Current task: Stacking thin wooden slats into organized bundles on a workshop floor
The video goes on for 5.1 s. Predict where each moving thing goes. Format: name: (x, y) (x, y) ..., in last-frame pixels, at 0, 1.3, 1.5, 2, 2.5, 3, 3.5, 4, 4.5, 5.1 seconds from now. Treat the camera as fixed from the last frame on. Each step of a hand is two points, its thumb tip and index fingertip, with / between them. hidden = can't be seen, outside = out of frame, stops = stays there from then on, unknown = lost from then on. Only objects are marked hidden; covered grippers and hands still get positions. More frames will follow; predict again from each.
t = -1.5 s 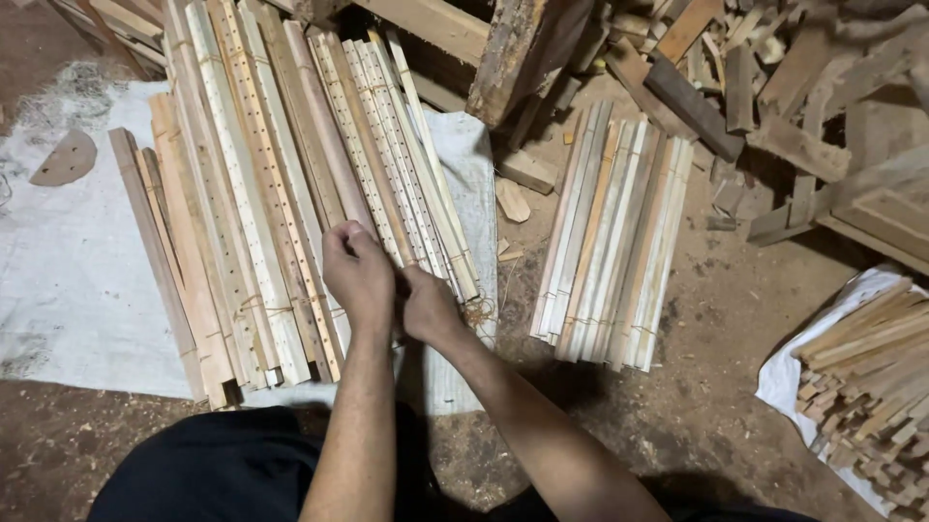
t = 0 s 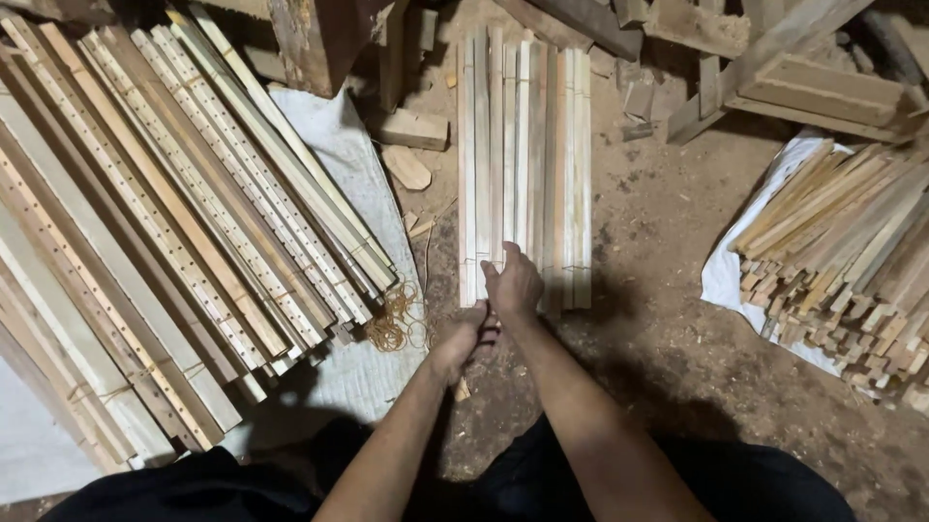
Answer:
yellow-brown slat bundle: (139, 188) (190, 188) (270, 173) (483, 192) (488, 166) stops
salmon-orange slat bundle: (168, 191) (168, 191) (168, 191) (168, 191) (168, 191) (168, 191) (147, 192) (176, 186) (296, 175) (548, 165)
left hand: (486, 304)/(497, 319) (221, 249)/(204, 250) (303, 258)/(289, 246) (460, 310)/(460, 313) (474, 313)/(477, 308) (446, 284)/(460, 291) (218, 256)/(219, 242) (251, 254)/(232, 253) (383, 297)/(370, 284) (501, 337)/(496, 315)
right hand: (484, 264)/(505, 246) (292, 334)/(285, 320) (368, 356)/(363, 318) (456, 298)/(470, 279) (479, 256)/(495, 254) (465, 253)/(480, 247) (286, 317)/(289, 302) (300, 312)/(302, 294) (370, 321)/(375, 291) (533, 270)/(554, 255)

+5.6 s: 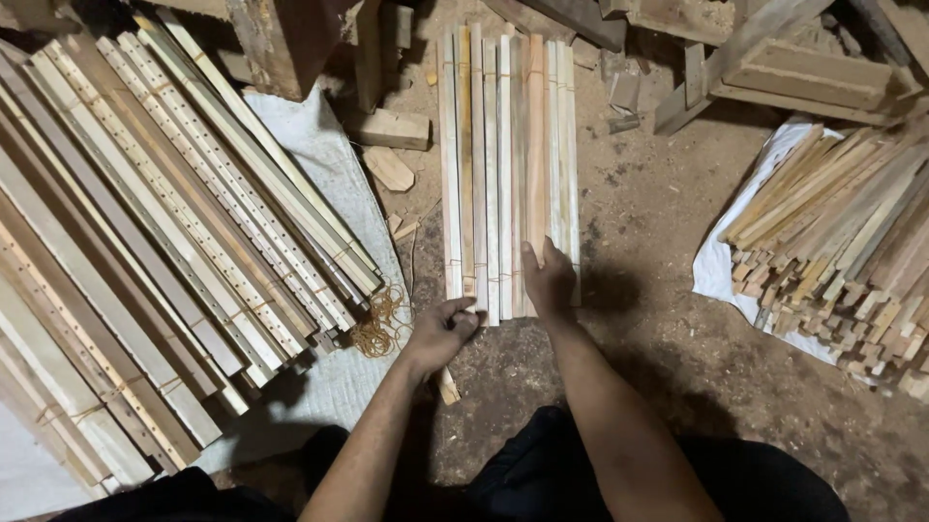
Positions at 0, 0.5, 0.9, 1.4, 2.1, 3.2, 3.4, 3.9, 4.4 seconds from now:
white slat bundle: (232, 177) (232, 177) (188, 165) (208, 196) (504, 141) (515, 165) stops
tan drilled slat bundle: (73, 312) (73, 312) (73, 312) (73, 312) (73, 312) (73, 312) (73, 312) (73, 312) (51, 243)
left hand: (478, 322)/(475, 305) (449, 293)/(449, 286) (317, 269)/(325, 261) (298, 258)/(283, 252) (494, 313)/(486, 292) (454, 284)/(453, 281) (379, 255)/(381, 248) (199, 263)/(197, 248) (105, 287)/(84, 280)
right hand: (524, 244)/(543, 239) (491, 232)/(511, 217) (346, 313)/(344, 274) (370, 335)/(363, 302) (493, 270)/(505, 252) (495, 245)/(514, 226) (404, 261)/(411, 237) (274, 316)/(271, 303) (213, 342)/(225, 310)

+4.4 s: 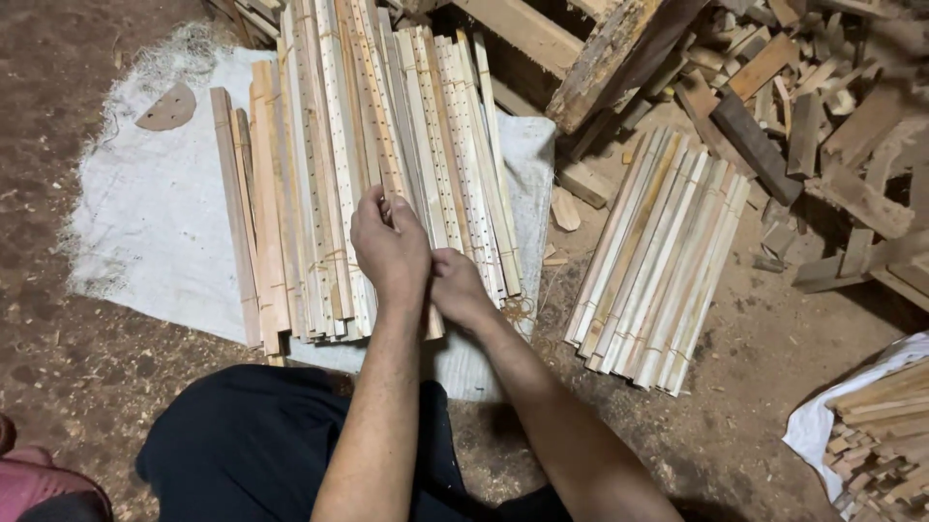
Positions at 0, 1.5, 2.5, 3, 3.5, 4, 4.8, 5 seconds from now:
tan drilled slat bundle: (389, 160) (590, 303) (628, 255) (669, 255) (670, 246) stops
pale wooden slat bundle: (369, 152) (684, 257) stops
left hand: (400, 204)/(383, 192) (598, 343)/(582, 338) (621, 311)/(617, 289) (654, 366)/(636, 350) (643, 357)/(629, 347) (484, 221)/(481, 215) (447, 234)/(442, 229) (451, 235)/(446, 231)
right hand: (412, 278)/(422, 260) (641, 321)/(651, 322) (580, 351)/(588, 328) (633, 328)/(636, 329) (631, 321)/(653, 313) (495, 291)/(487, 282) (471, 301)/(466, 295) (464, 304)/(470, 298)

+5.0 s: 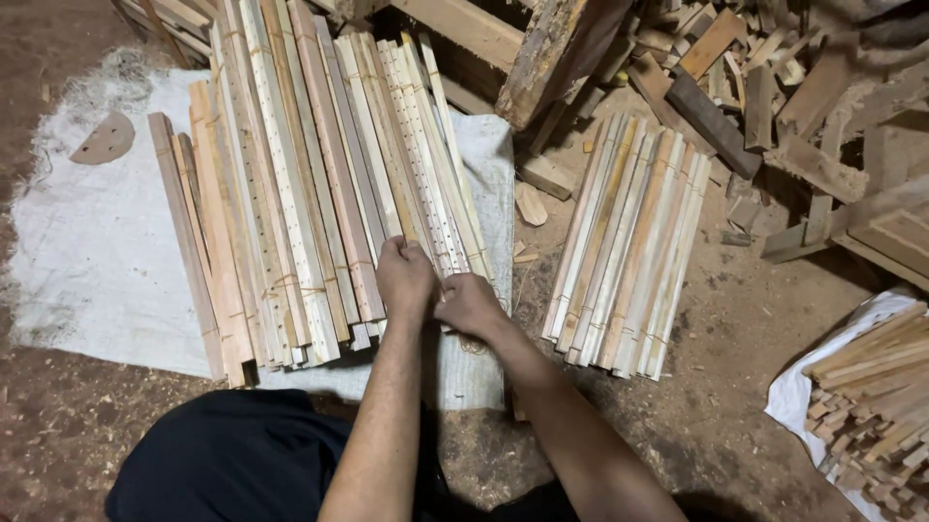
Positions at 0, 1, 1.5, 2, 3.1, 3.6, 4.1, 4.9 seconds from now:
light brown slat bundle: (395, 167) (610, 259) (619, 236) (626, 241) stops
whitish slat bundle: (366, 152) (366, 152) (366, 152) (366, 152) (397, 189) (561, 190) (699, 241) (673, 258)
left hand: (413, 249)/(408, 243) (585, 364)/(557, 366) (598, 360)/(585, 357) (588, 345)/(584, 349) (432, 236)/(399, 234) (563, 306)/(558, 278) (641, 373)/(627, 353) (620, 366)/(606, 349)
right hand: (433, 317)/(439, 309) (582, 326)/(595, 319) (594, 303)/(613, 289) (598, 299)/(619, 284) (453, 337)/(452, 314) (537, 345)/(538, 329) (664, 339)/(674, 331) (655, 339)/(663, 333)

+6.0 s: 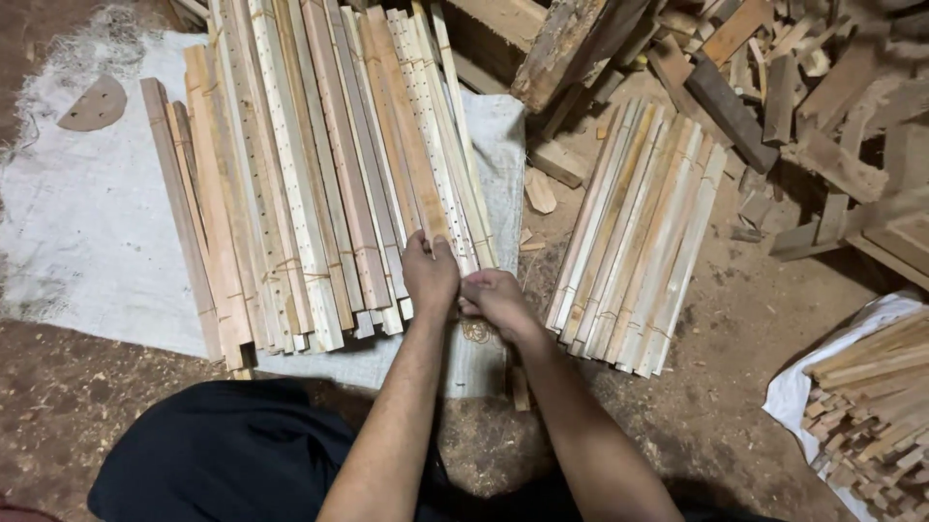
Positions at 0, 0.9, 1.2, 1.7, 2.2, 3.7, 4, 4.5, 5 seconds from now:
wide orange drilled slat bundle: (411, 145) (688, 217) (706, 236) (677, 245) (674, 249) (674, 249) (674, 249) hidden hidden
gray-pink slat bundle: hidden (416, 172) (416, 172) (416, 172) (416, 172) (526, 158) (688, 216) (692, 256) (688, 251)
left hand: (441, 239)/(425, 232) (628, 349)/(616, 318) (634, 366)/(619, 338) (637, 360)/(621, 335) (622, 347)/(605, 325) (546, 266)/(534, 249) (625, 351)/(613, 340) (668, 393)/(648, 375) (636, 370)/(620, 355)
right hand: (461, 287)/(462, 285) (631, 324)/(632, 326) (666, 330)/(676, 325) (645, 334)/(661, 327) (652, 320)/(677, 315) (525, 328)/(529, 319) (637, 318)/(649, 312) (653, 325)/(670, 319) (647, 321)/(665, 313)

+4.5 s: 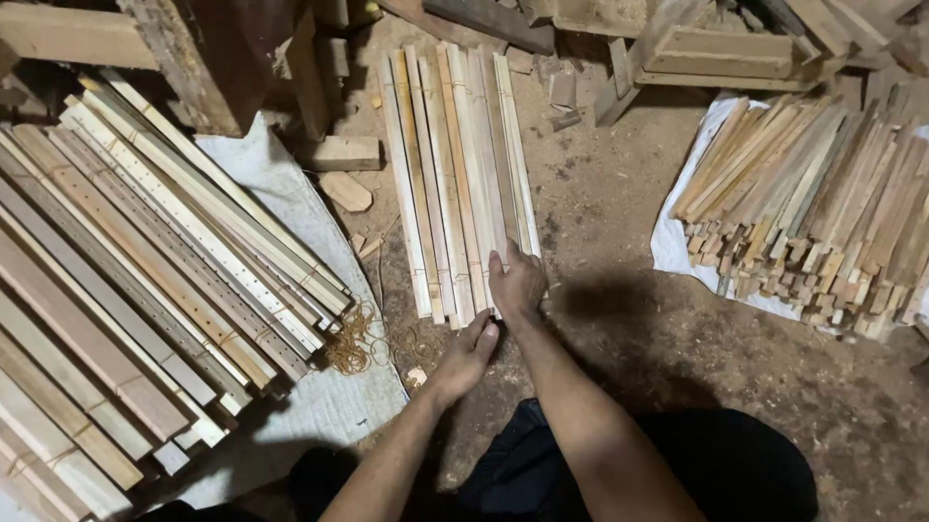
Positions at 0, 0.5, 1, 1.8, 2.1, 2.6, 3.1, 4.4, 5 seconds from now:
wide cream slat bundle: (215, 200) (215, 200) (199, 197) (215, 206) (377, 163) (481, 172) (477, 171) (483, 182) (483, 182)
pinkish-beige drilled slat bundle: hidden hidden hidden (168, 239) (168, 239) (168, 239) (168, 239) (178, 233) (309, 178)
left hand: (495, 329)/(489, 314) (468, 319)/(464, 306) (247, 297)/(254, 282) (276, 295)/(270, 275) (376, 312)/(373, 275) (499, 342)/(494, 321) (501, 335)/(497, 320) (236, 304)/(229, 299) (358, 312)/(352, 281)
right hand: (494, 256)/(508, 242) (487, 255)/(498, 239) (312, 322)/(316, 302) (334, 355)/(346, 337) (381, 298)/(381, 297) (486, 253)/(494, 240) (482, 248)/(494, 228) (303, 348)/(306, 332) (374, 309)/(373, 285)

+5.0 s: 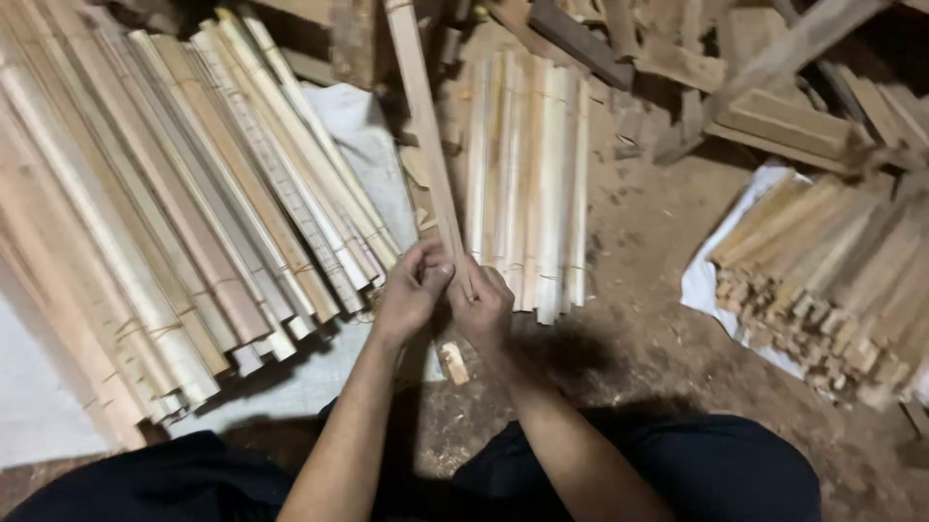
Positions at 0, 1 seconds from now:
pinkish-beige drilled slat bundle: (431, 145) (539, 174)
left hand: (450, 269)/(446, 242) (543, 321)/(538, 311)
right hand: (452, 274)/(459, 251) (527, 253)/(540, 236)

